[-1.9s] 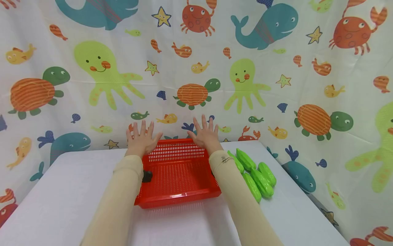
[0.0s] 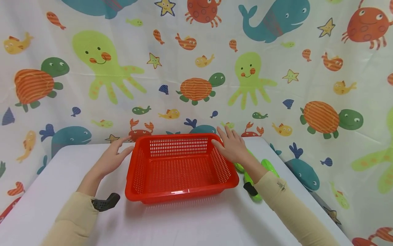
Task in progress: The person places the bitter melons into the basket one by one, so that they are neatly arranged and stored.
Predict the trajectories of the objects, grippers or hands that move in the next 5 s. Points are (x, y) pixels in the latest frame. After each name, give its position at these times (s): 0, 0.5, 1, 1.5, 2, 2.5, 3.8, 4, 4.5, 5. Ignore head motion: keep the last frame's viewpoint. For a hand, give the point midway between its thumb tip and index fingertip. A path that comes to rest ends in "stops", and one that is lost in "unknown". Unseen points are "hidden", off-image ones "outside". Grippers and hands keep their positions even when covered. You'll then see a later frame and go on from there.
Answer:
green bitter melon: (270, 169) (270, 169) (270, 169) (270, 169) (270, 169) (270, 169) (269, 170) (269, 170) (274, 164) (268, 155)
left hand: (127, 143) (130, 156) stops
right hand: (212, 135) (222, 147) (237, 155) (252, 163) (266, 169) (269, 167) (264, 166) (264, 166) (271, 160) (265, 149)

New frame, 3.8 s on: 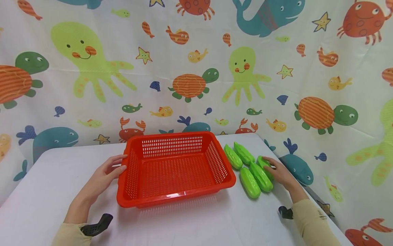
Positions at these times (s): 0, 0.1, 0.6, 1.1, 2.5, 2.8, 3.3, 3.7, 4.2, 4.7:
green bitter melon: (265, 167) (265, 168) (269, 161) (264, 152) (215, 142) (205, 139) (187, 138) (176, 139) (158, 145) (151, 156)
right hand: (260, 163) (260, 164) (266, 157) (261, 147) (209, 135) (199, 134) (179, 132) (167, 134) (147, 142) (140, 154)

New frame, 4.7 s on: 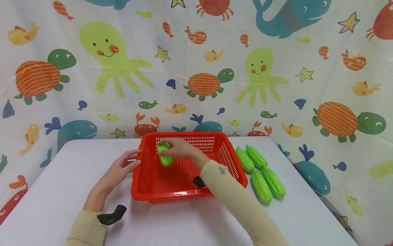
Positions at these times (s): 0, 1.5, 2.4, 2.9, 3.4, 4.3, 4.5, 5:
green bitter melon: (165, 153) (157, 167) stops
green bitter melon: (274, 183) (274, 183) (274, 183) (274, 183) (274, 183) (273, 180) (274, 179) (275, 171)
right hand: (154, 150) (149, 163) (173, 143) (223, 155) (263, 168) (266, 177) (267, 177) (270, 166)

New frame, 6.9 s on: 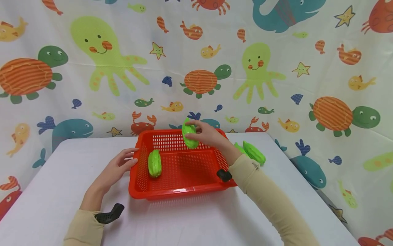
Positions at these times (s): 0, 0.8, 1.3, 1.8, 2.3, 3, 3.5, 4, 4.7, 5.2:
green bitter melon: (190, 135) (176, 148) (173, 157) (171, 161) stops
right hand: (181, 131) (166, 146) (163, 155) (161, 160) (159, 160) (160, 161) (160, 160) (164, 154) (203, 141) (231, 146)

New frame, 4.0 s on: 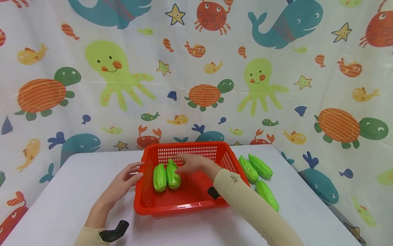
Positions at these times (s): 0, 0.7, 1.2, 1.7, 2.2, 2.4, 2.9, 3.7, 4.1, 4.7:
green bitter melon: (267, 195) (267, 195) (267, 195) (267, 195) (267, 195) (267, 195) (267, 195) (266, 195) (266, 195) (264, 173)
right hand: (169, 166) (208, 152) (236, 157) (255, 169) (261, 186) (260, 189) (259, 192) (257, 194) (257, 194) (257, 169)

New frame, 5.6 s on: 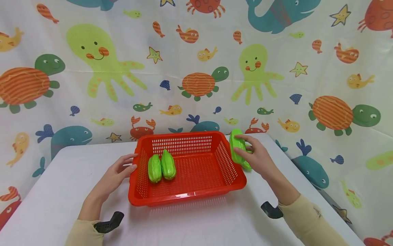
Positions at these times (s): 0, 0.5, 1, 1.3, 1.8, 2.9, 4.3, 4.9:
green bitter melon: (238, 146) (227, 145) (217, 144) (210, 145) (200, 139) (182, 144) (183, 164) (181, 165)
right hand: (231, 143) (220, 142) (210, 142) (202, 142) (192, 136) (173, 143) (172, 164) (170, 164)

